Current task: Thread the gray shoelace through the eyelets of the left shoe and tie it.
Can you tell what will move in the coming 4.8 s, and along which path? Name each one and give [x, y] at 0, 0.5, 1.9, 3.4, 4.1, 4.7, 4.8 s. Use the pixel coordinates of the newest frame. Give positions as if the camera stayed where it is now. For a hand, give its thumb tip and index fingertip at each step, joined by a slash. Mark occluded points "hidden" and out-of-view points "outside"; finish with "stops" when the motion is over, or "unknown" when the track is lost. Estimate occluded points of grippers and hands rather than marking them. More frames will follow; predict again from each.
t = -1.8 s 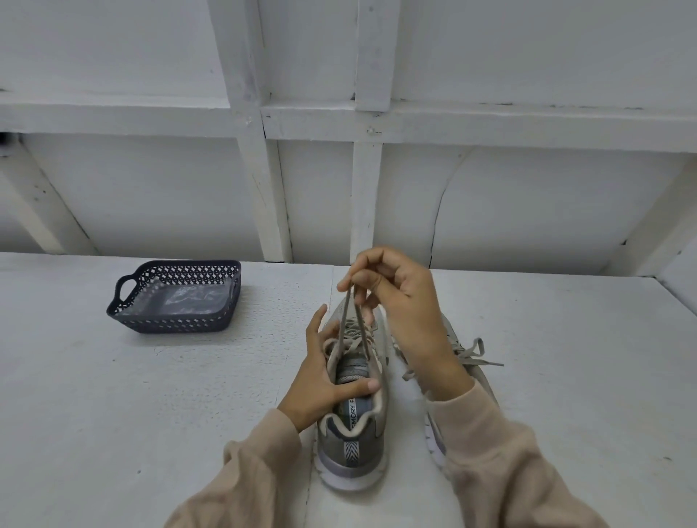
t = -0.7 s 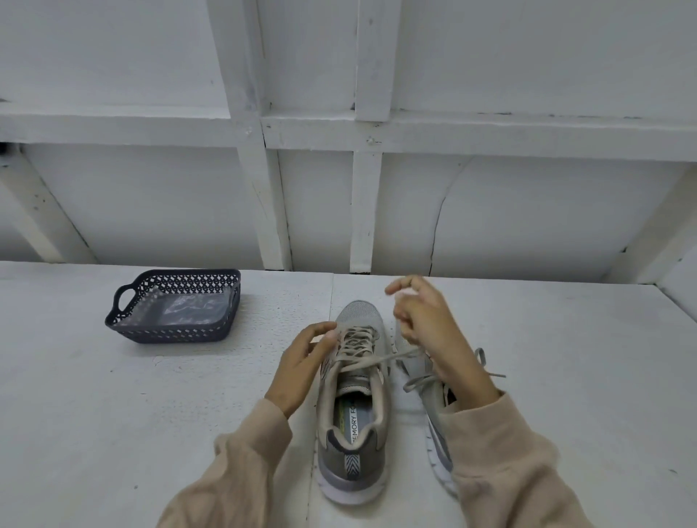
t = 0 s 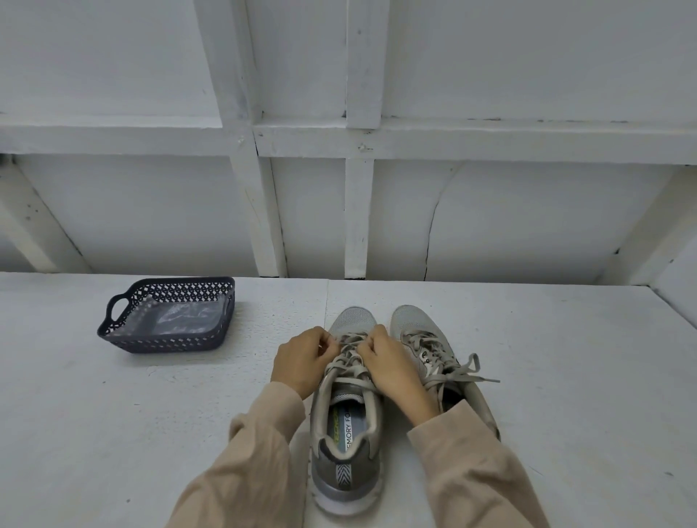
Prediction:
left hand: [336, 338]/[330, 348] [331, 332]/[323, 341] [338, 356]/[332, 360] [341, 344]/[337, 351] [327, 336]/[322, 346] [348, 350]/[344, 353] [349, 351]/[344, 351]

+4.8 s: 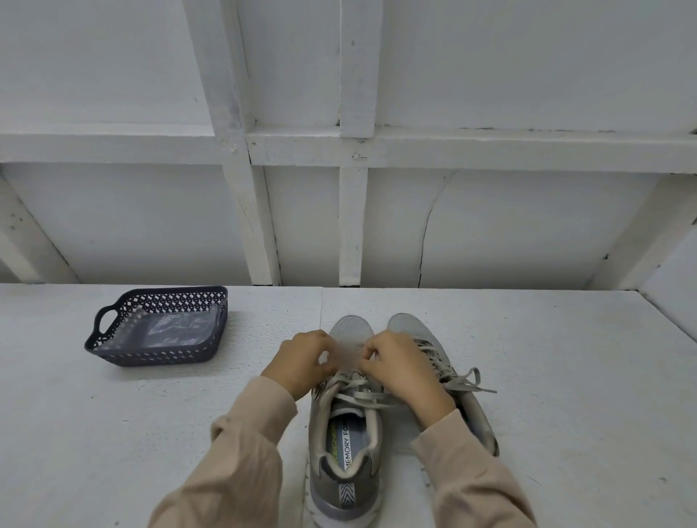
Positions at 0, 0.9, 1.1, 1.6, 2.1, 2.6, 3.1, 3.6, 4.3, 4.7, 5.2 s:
left hand: [345, 361]/[340, 362] [344, 355]/[332, 362] [341, 359]/[333, 363] [336, 356]/[329, 360] [331, 359]/[324, 367] [342, 366]/[342, 365] [352, 371]/[344, 371] [328, 363]/[323, 369] [323, 359]/[322, 369] [344, 366]/[336, 367] [317, 359]/[318, 369]
right hand: [356, 357]/[359, 365] [350, 355]/[362, 364] [354, 357]/[364, 365] [357, 357]/[364, 358] [367, 353]/[374, 358] [353, 359]/[357, 359] [358, 362]/[359, 368] [356, 360]/[362, 367] [371, 344]/[371, 357] [348, 360]/[355, 361] [369, 352]/[373, 362]

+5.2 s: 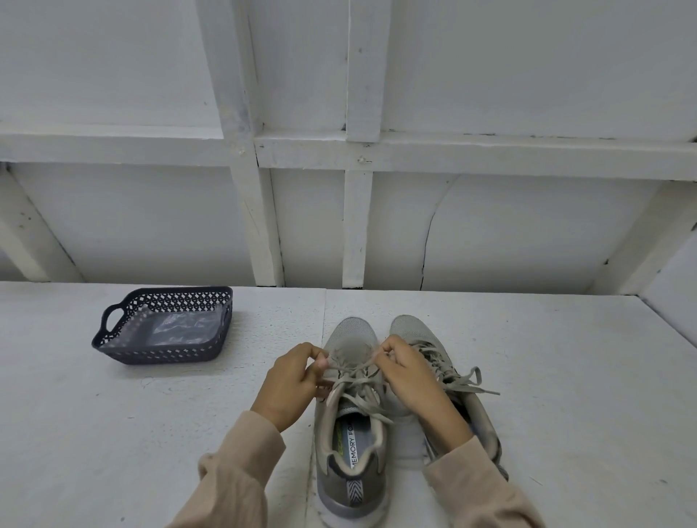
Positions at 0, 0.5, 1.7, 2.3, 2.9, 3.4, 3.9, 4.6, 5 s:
gray left sneaker: [352, 420] [352, 420] [352, 420] [352, 420] [357, 421] [358, 421] [357, 422] [364, 434] [363, 432]
gray shoelace: [355, 378] [355, 377] [353, 377] [356, 382] [359, 378] [359, 381] hidden hidden [373, 395]
left hand: [321, 358]/[323, 368] [356, 385]/[350, 376] [328, 367]/[328, 376] [340, 366]/[335, 371] [359, 420]/[348, 355] [364, 413]/[340, 342] [369, 406]/[346, 348] [385, 395]/[344, 390] [377, 399]/[369, 372]
right hand: [373, 352]/[377, 361] [352, 381]/[360, 374] [368, 354]/[369, 372] [373, 360]/[375, 370] [399, 329]/[401, 329] [388, 335]/[372, 344] unknown

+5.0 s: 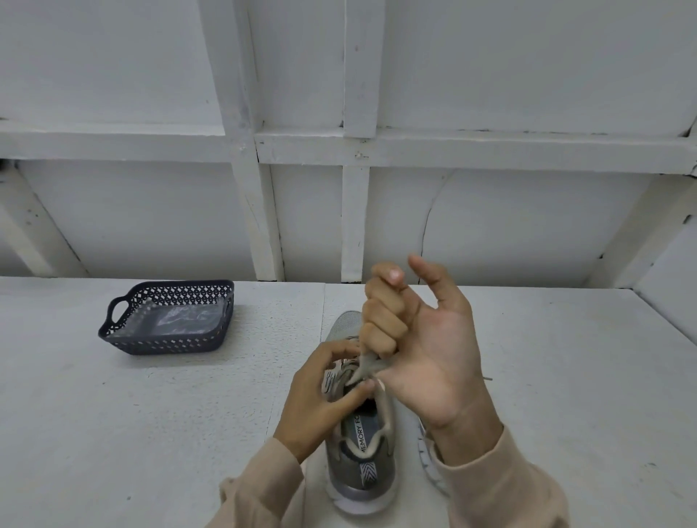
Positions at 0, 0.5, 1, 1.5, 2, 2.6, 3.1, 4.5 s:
gray shoelace: [365, 368] [385, 336] [356, 335] [352, 334] [354, 338] [354, 345] [354, 339] [357, 371]
left hand: [372, 381]/[365, 356] [381, 354]/[384, 349] [348, 309]/[353, 302] [353, 304]/[357, 296] [360, 310]/[359, 292] [357, 308]/[359, 294] [354, 301]/[350, 290] [340, 374]/[346, 362]
right hand: [387, 262]/[378, 284] [420, 241]/[401, 256] [376, 296]/[382, 307] [353, 313]/[352, 313] [376, 294]/[377, 299] [351, 341]/[349, 331] [352, 327]/[355, 303] [373, 384]/[369, 369]

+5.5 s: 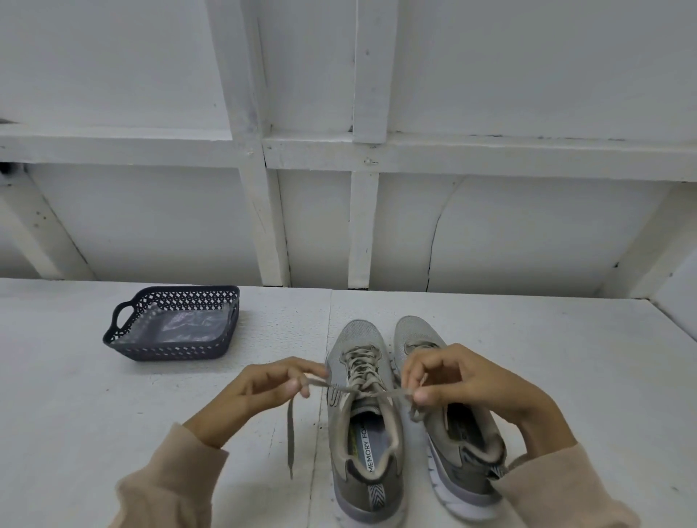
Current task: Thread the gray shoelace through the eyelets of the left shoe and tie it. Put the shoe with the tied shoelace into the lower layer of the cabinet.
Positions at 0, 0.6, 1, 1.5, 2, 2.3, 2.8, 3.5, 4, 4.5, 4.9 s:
gray left sneaker: [365, 422] [365, 422] [365, 422] [365, 422] [365, 422] [365, 422] [365, 422] [368, 423] [369, 424] [370, 426] [374, 452]
gray right sneaker: [453, 419] [453, 419] [453, 419] [453, 419] [453, 419] [453, 419] [453, 419] [453, 429] [451, 431] [461, 446] [488, 506]
gray shoelace: [362, 386] [361, 369] [362, 365] [365, 371] [364, 371] [365, 379] [363, 376] [361, 382] stops
left hand: [305, 381]/[308, 399] [358, 353]/[364, 344] [363, 370]/[351, 352] [360, 373]/[353, 369] [364, 374]/[363, 366] [324, 375]/[323, 368] [331, 383]/[326, 373] [364, 426]/[350, 368] [412, 470]/[351, 389] [418, 492]/[342, 411] [413, 515]/[335, 426]
right hand: [408, 394]/[411, 397] [368, 363]/[357, 345] [362, 377]/[367, 335] [369, 367]/[368, 361] [367, 372]/[359, 370] [407, 371]/[401, 371] [411, 368]/[407, 358] [417, 419]/[436, 355] [415, 464]/[475, 397] [415, 478]/[488, 420] [420, 511]/[491, 443]

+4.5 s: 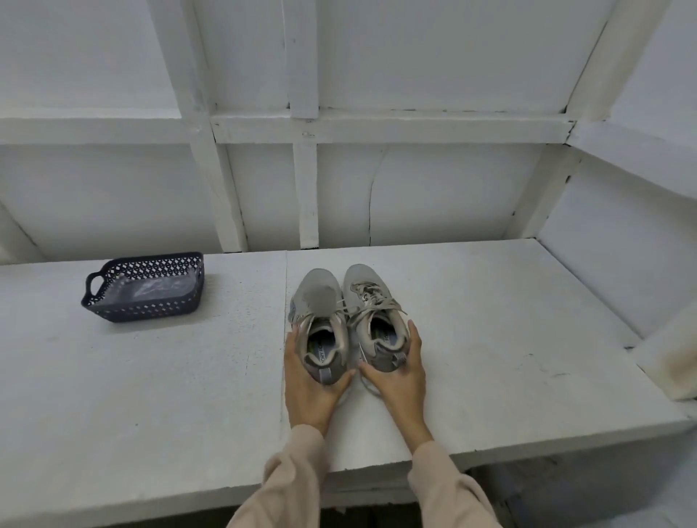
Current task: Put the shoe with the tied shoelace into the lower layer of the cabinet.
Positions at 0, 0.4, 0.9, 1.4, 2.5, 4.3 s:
gray left sneaker: [320, 330] [323, 343] [337, 398] [339, 424] [339, 520] outside
gray right sneaker: [377, 323] [400, 365] [467, 467] [485, 521] outside outside
left hand: [358, 371]/[299, 327] [354, 383]/[295, 337] [371, 438]/[302, 398] [379, 472]/[302, 426] outside outside
right hand: [357, 367]/[406, 322] [360, 383]/[407, 335] [385, 441]/[431, 383] [393, 471]/[439, 396] outside/[472, 496] outside

